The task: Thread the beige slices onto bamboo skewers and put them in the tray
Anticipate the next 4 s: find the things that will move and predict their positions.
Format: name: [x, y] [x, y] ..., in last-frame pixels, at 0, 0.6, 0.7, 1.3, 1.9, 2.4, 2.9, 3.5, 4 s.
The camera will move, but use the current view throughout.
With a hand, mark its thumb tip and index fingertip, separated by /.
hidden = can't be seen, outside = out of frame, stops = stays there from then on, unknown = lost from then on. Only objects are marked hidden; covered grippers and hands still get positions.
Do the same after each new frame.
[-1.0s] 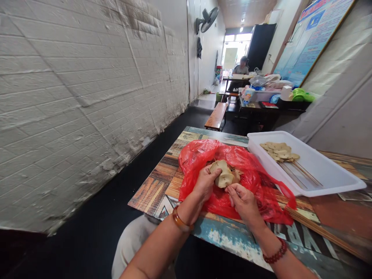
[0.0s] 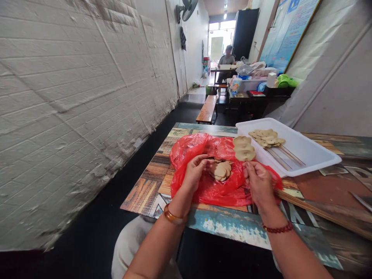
bamboo skewer with beige slices: [244, 150] [237, 151] [237, 152] [234, 152] [233, 153] [232, 155] [232, 154] [231, 155] [224, 169]
left hand: [209, 160]/[209, 157] [218, 172]/[220, 166] [218, 173]/[220, 166] [218, 173]/[218, 166] [218, 174]/[218, 167] [218, 174]/[219, 170] [220, 176]/[219, 169] [216, 167]/[212, 166] [212, 163]/[211, 158]
right hand: [247, 163]/[243, 167] [242, 166]/[238, 170] [242, 166]/[238, 170] [240, 166]/[237, 171] [238, 168]/[235, 171] [237, 168]/[235, 171] [237, 168]/[234, 171] [237, 168]/[235, 173] [233, 181]/[232, 184]

